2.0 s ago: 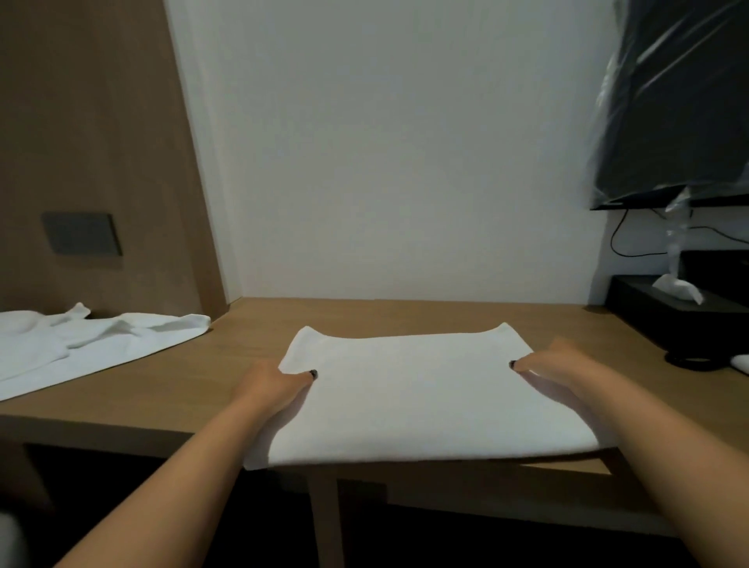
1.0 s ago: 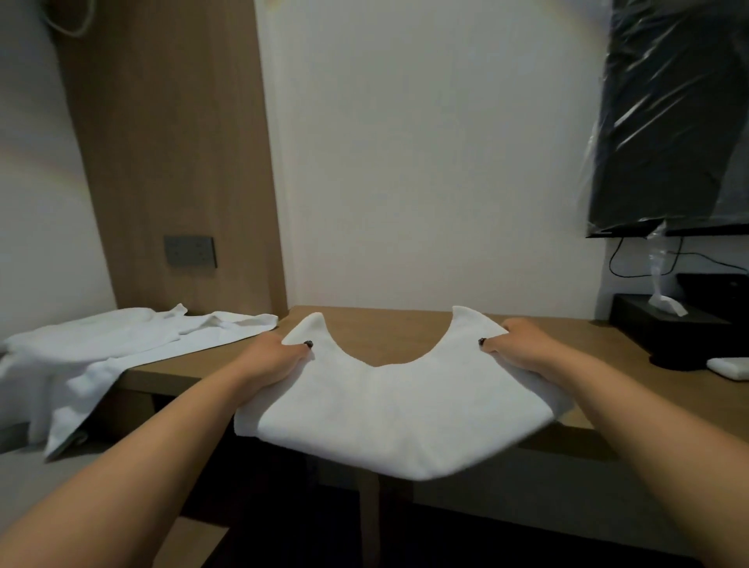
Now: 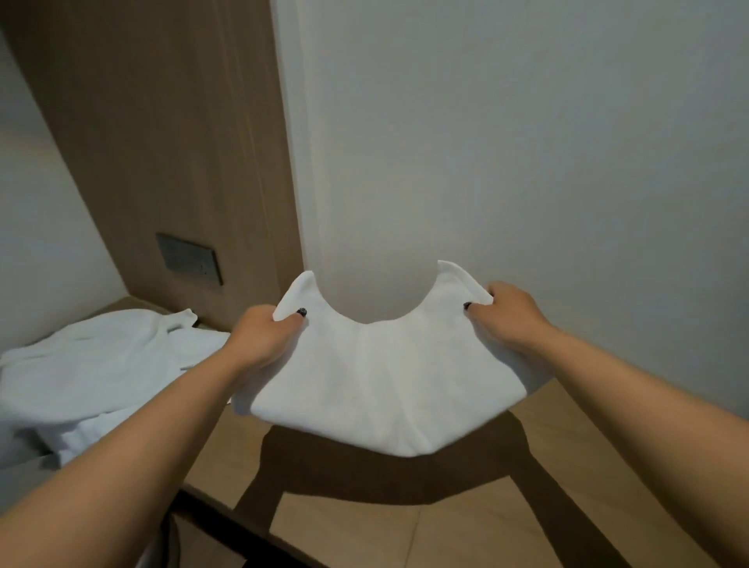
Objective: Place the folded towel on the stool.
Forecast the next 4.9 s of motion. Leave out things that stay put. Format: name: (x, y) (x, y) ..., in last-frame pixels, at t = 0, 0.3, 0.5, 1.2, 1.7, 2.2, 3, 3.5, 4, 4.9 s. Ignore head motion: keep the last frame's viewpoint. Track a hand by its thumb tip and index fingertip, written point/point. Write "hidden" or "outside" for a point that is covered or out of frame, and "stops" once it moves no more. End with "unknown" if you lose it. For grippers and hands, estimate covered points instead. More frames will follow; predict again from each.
folded white towel: (389, 381) (385, 332) (371, 325) (104, 439) outside outside hidden hidden hidden hidden
left hand: (301, 311)/(297, 333) (281, 256)/(275, 283) (250, 251)/(247, 278) outside outside outside unknown
right hand: (470, 303)/(483, 310) (463, 252)/(475, 256) (449, 233)/(462, 238) (219, 295)/(237, 295) outside/(20, 347) outside outside unknown

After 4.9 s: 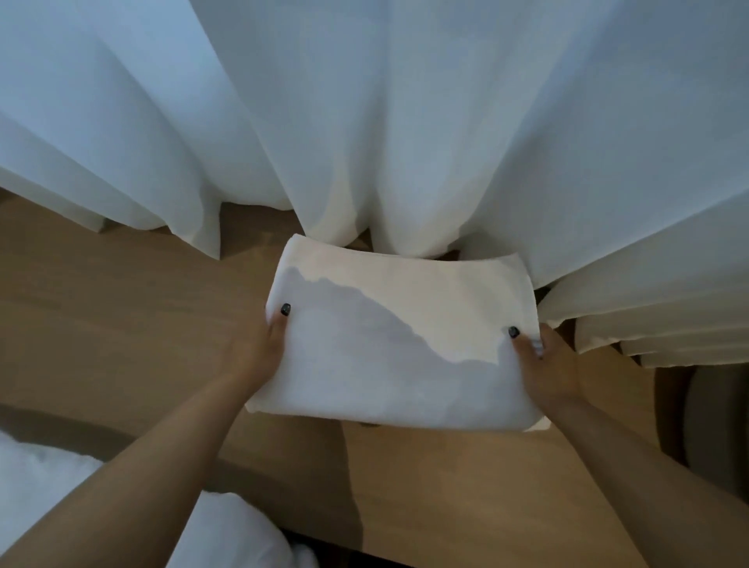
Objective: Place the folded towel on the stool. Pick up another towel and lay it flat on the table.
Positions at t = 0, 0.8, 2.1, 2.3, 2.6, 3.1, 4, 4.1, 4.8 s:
folded white towel: (400, 340) (407, 335) (421, 328) (421, 328) (421, 328) (421, 328) (421, 328) (421, 328) hidden
left hand: (283, 303)/(276, 318) (285, 293)/(285, 315) (365, 317)/(356, 277) (364, 317)/(354, 278) (383, 316)/(368, 278) (584, 402)/(559, 317) unknown
right hand: (514, 329)/(516, 336) (533, 330)/(531, 343) (453, 331)/(486, 295) (455, 330)/(486, 296) (458, 335)/(488, 294) outside/(747, 383) unknown

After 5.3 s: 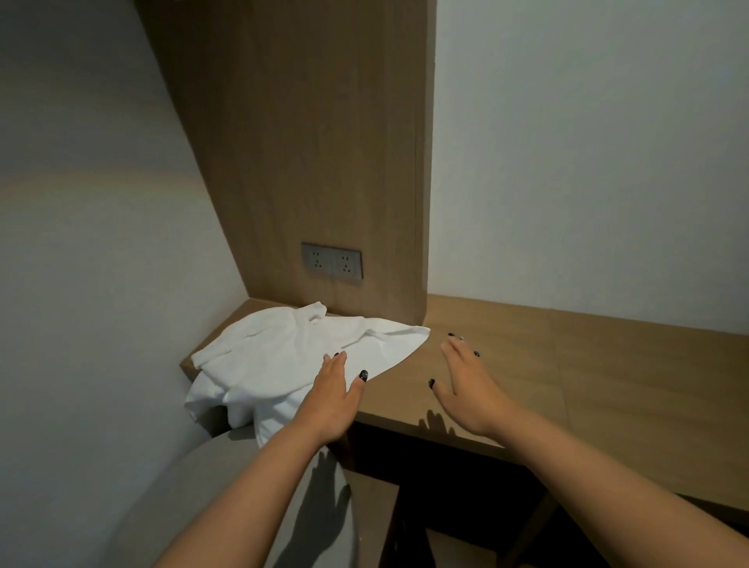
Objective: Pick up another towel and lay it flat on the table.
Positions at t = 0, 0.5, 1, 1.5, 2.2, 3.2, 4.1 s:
white towel: (357, 349) (357, 349) (357, 349) (359, 337) (373, 334) (360, 386) (454, 358)
white towel: (260, 351) (260, 351) (260, 351) (260, 351) (281, 368) (283, 332) (298, 344)
left hand: (364, 370)/(343, 346) (371, 354)/(359, 339) (348, 347)/(345, 345) (349, 311)/(340, 306) (364, 352)/(321, 337) (286, 319)/(275, 308) (449, 294)/(448, 292)
right hand: (433, 373)/(440, 331) (408, 323)/(402, 304) (394, 337)/(389, 324) (382, 318)/(383, 292) (390, 260)/(385, 263) (377, 351)/(370, 335) (485, 304)/(483, 285)

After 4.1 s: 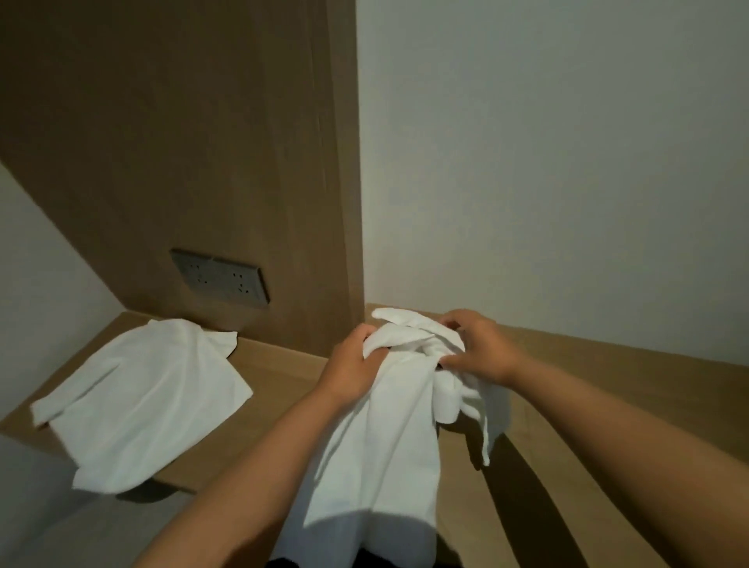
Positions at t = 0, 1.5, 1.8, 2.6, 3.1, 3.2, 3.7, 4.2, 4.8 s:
white towel: (392, 427) (594, 441) (586, 422) outside outside outside outside outside (622, 501)
left hand: (385, 344)/(385, 340) (593, 482)/(565, 444) (590, 432)/(570, 397) (588, 548)/(573, 503) outside outside/(553, 564) outside (569, 559)/(540, 497) (520, 457)/(507, 417)
right hand: (436, 363)/(435, 329) (616, 475)/(601, 440) (607, 446)/(597, 420) (661, 532)/(653, 495) outside/(672, 562) outside (745, 510)/(721, 507) (622, 520)/(620, 481) (654, 449)/(649, 441)

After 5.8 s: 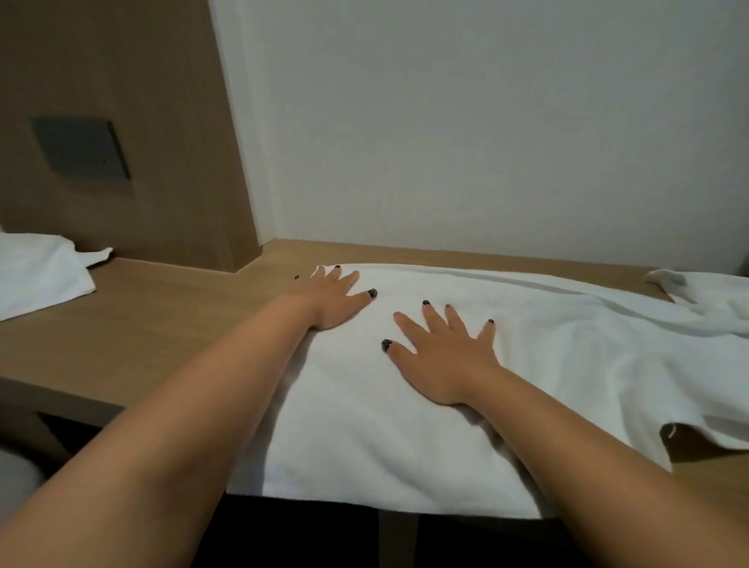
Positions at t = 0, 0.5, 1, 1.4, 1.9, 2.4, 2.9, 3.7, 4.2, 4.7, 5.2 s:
white towel: (521, 363) (517, 341) (475, 313) (475, 313) (532, 352) (515, 349) (425, 332) (451, 350) (462, 342) (522, 370) (593, 372)
left hand: (372, 291)/(354, 270) (349, 331)/(333, 301) (338, 355)/(326, 309) (335, 358)/(323, 310) (360, 323)/(340, 278) (369, 350)/(338, 311) (297, 332)/(270, 304) (509, 417)/(504, 375) (550, 453)/(515, 394) (599, 407)/(543, 435) (568, 385)/(532, 333)
right hand: (387, 338)/(397, 308) (372, 310)/(389, 287) (337, 279)/(336, 255) (328, 287)/(343, 270) (410, 349)/(419, 316) (444, 365)/(476, 321) (379, 332)/(407, 308) outside/(742, 346) outside outside (535, 330)/(522, 319)

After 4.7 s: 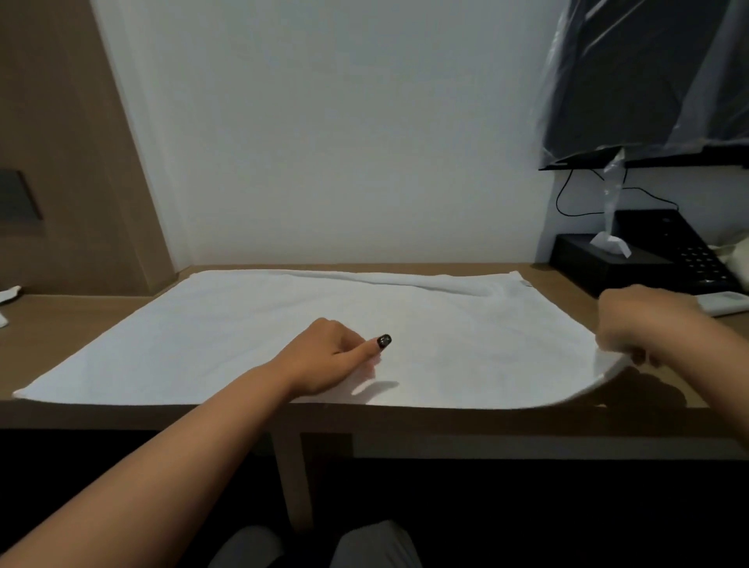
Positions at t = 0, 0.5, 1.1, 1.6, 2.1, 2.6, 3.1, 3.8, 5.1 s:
white towel: (357, 328) (397, 322) (397, 322) (397, 322) (397, 322) (397, 322) (398, 344) (366, 336) (332, 354)
left hand: (386, 336)/(372, 366) (400, 339)/(385, 311) (383, 283)/(377, 276) (395, 285)/(363, 274) (392, 291)/(374, 276) (476, 346)/(463, 318) (595, 481)/(609, 396) (451, 338)/(452, 344) (264, 339)/(254, 359)
right hand: (613, 336)/(620, 335) (388, 310)/(385, 305) (441, 276)/(443, 278) (469, 279)/(486, 271) (453, 298)/(463, 282) (525, 316)/(539, 309) (548, 308)/(551, 306) (536, 294)/(533, 295) (402, 222)/(410, 234)

